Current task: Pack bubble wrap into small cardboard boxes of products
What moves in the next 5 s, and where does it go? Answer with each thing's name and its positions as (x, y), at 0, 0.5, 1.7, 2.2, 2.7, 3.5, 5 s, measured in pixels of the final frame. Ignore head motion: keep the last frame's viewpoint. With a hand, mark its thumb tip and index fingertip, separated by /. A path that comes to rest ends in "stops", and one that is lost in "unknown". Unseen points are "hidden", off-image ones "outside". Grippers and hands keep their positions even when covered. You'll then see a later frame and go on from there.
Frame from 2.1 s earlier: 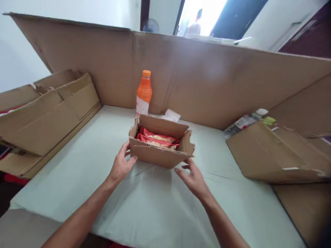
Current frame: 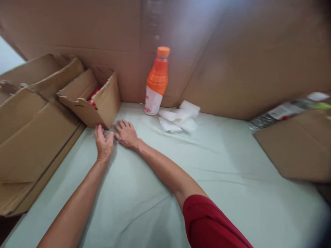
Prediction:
cardboard box of white and purple packs: hidden hidden (330, 227) (254, 214) (200, 170) (198, 168) (197, 144)
long bubble wrap strip: hidden hidden hidden hidden hidden (249, 123) (241, 197)
left hand: (112, 132)/(103, 123) (142, 162)/(140, 153) (192, 222)/(184, 196) (197, 216)/(181, 186) (171, 182)/(155, 167) (166, 182)/(154, 169) (172, 193)/(158, 174)
right hand: (114, 135)/(115, 126) (161, 227)/(156, 203) outside (297, 228)/(264, 198) (234, 158)/(219, 160) (260, 137)/(257, 132) (298, 216)/(274, 199)

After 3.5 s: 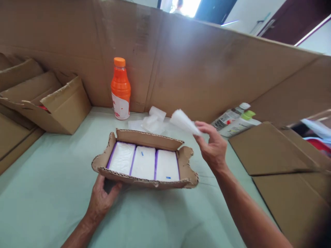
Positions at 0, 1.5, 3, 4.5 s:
cardboard box of white and purple packs: (145, 164) (145, 143) stops
long bubble wrap strip: (185, 123) (181, 187) (175, 200) (176, 219)
left hand: (119, 180)/(113, 169) (121, 190)/(114, 173) outside/(153, 233) (161, 237)/(168, 224)
right hand: (193, 134)/(192, 131) (214, 196)/(204, 185) (185, 240)/(181, 239) outside/(184, 243)

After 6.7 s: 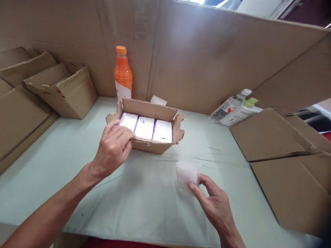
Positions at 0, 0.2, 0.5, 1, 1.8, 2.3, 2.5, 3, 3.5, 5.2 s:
cardboard box of white and purple packs: (146, 130) (143, 135) (138, 140) stops
long bubble wrap strip: (187, 177) (174, 186) (166, 189) (138, 201) (150, 197) (146, 199) (128, 196) (126, 192) (133, 193) (139, 136)
left hand: (127, 138)/(135, 140) (124, 149)/(133, 151) (125, 188)/(134, 186) (145, 207)/(133, 176) (130, 197)/(133, 182) (104, 194)/(109, 183) (110, 194)/(115, 183) (115, 188)/(121, 185) (114, 187)/(113, 179) (111, 127)/(117, 123)
right hand: (190, 183)/(190, 180) (180, 190)/(179, 186) (170, 196)/(170, 192) (148, 208)/(143, 205) (176, 202)/(178, 205) (190, 203)/(192, 204) (142, 199)/(143, 200) (131, 184)/(132, 179) (150, 189)/(155, 192) (181, 127)/(173, 126)

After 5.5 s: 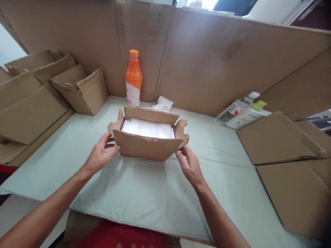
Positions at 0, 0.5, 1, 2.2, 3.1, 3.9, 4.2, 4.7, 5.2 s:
cardboard box of white and purple packs: (147, 136) (163, 141) (63, 128) hidden (71, 120) stops
cardboard box holding a white product carton: (297, 196) (297, 196) (297, 196) (297, 196) hidden (177, 151) (157, 141) (138, 134) (140, 133)
bubble wrap piece: hidden hidden hidden hidden hidden hidden hidden (167, 116) (182, 124)
left hand: (120, 142)/(117, 132) (133, 154)/(133, 142) (65, 159)/(42, 152) (121, 168)/(121, 159) (171, 202)/(179, 194) (144, 165)/(140, 150) (136, 156)/(131, 148) (128, 153)/(119, 147) unknown
right hand: (176, 149)/(175, 143) (180, 155)/(183, 152) (95, 144)/(98, 126) (137, 172)/(138, 161) unknown

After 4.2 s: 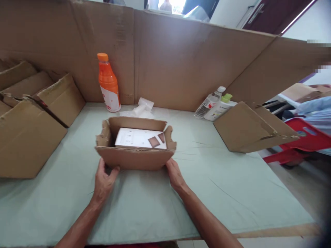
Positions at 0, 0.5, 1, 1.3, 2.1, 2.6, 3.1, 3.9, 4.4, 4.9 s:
cardboard box holding a white product carton: (137, 146) (120, 139) (120, 139) (120, 139) (126, 128) stops
bubble wrap piece: hidden (150, 116) (164, 123) (161, 165) (162, 167) (161, 163) (160, 163) (160, 173) (156, 177) (155, 176)
left hand: (119, 164)/(113, 157) (111, 162)/(101, 157) unknown
right hand: (164, 156)/(155, 153) (154, 129)/(151, 121) (171, 127)/(166, 127) (162, 183)/(159, 180) (162, 150)/(158, 145) (162, 132)/(162, 129) (177, 182)/(170, 170) (175, 199)/(175, 185) (164, 197)/(159, 193) (162, 194)/(156, 189)

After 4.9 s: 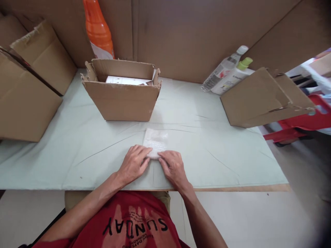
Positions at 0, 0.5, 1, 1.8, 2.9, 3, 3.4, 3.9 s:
bubble wrap piece: (155, 143) (153, 146) (152, 157) (173, 131) (105, 57) (108, 74) (98, 76) (98, 79)
left hand: (147, 157)/(152, 149) (143, 153)/(143, 143) (145, 158)/(145, 140) (101, 104)/(101, 89) (88, 84)/(92, 76) (89, 86)/(94, 81) (89, 88)/(92, 82) (96, 95)/(88, 78)
right hand: (160, 158)/(156, 155) (159, 158)/(155, 155) (159, 161)/(161, 146) (173, 135)/(173, 133) (109, 47)/(113, 49) (111, 64)/(113, 67) (96, 74)/(99, 74) (97, 78)/(103, 80)

